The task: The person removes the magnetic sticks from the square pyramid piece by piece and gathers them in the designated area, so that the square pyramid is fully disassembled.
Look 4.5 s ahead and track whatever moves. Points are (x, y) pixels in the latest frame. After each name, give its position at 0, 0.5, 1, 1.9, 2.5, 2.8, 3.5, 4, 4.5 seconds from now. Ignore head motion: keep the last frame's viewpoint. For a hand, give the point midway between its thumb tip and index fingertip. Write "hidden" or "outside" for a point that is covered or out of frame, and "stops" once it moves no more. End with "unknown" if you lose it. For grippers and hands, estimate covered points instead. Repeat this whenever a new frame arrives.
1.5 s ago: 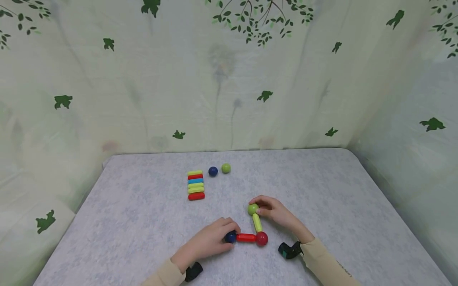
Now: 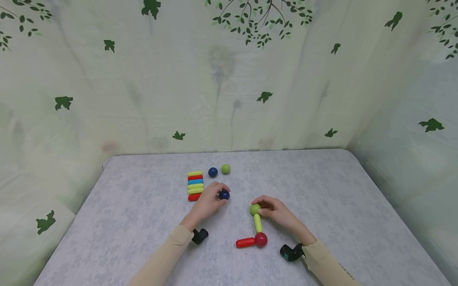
dark blue magnetic ball: (224, 195) (226, 180) stops
red magnetic stick: (245, 242) (245, 242) (245, 242) (247, 243) (233, 228) (210, 212) (195, 202) stops
red magnetic ball: (261, 239) (261, 239) (261, 239) (261, 239) (261, 239) (261, 239) (244, 234) (237, 231) (233, 227)
lime green magnetic stick: (258, 223) (258, 223) (258, 223) (258, 223) (258, 223) (258, 223) (253, 222) (251, 225) (247, 225)
green magnetic ball: (255, 210) (255, 210) (255, 210) (256, 210) (255, 210) (255, 210) (261, 210) (263, 217) (261, 221)
left hand: (222, 196) (223, 178) (221, 179) (244, 244) (228, 230) (206, 214) (188, 203) (197, 203) (233, 230)
right hand: (248, 207) (248, 207) (249, 207) (249, 207) (248, 207) (249, 207) (253, 209) (253, 214) (252, 219)

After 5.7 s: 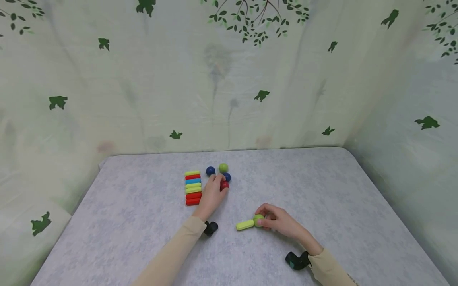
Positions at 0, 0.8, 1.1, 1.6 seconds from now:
lime green magnetic stick: (245, 225) (246, 225) (242, 220) (210, 213)
left hand: (220, 184) (242, 226) (239, 222) (205, 214)

